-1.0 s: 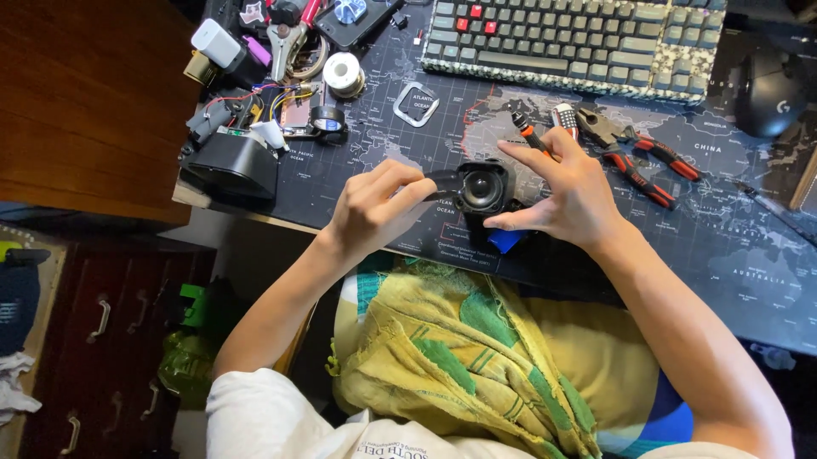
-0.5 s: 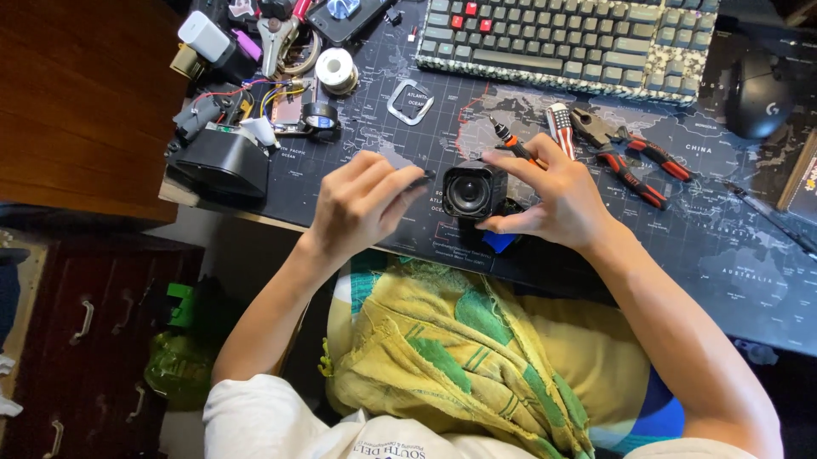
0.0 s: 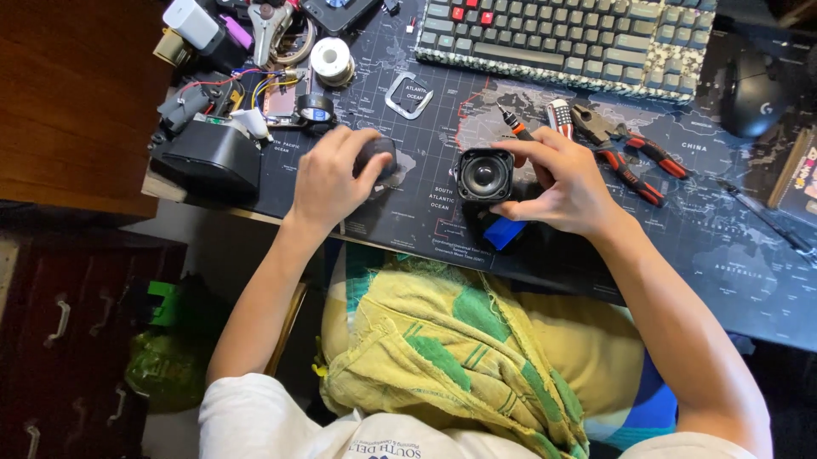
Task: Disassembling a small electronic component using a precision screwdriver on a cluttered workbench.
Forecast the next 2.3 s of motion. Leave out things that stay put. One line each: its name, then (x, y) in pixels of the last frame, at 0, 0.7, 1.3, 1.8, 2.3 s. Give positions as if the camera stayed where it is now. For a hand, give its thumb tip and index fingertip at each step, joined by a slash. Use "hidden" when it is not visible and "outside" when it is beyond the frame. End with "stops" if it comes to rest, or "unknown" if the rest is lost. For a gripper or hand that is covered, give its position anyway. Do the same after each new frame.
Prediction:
left hand: (388, 155)/(377, 135) (490, 196)/(507, 170) (489, 198)/(508, 162) (495, 203)/(514, 156) (496, 202)/(515, 156)

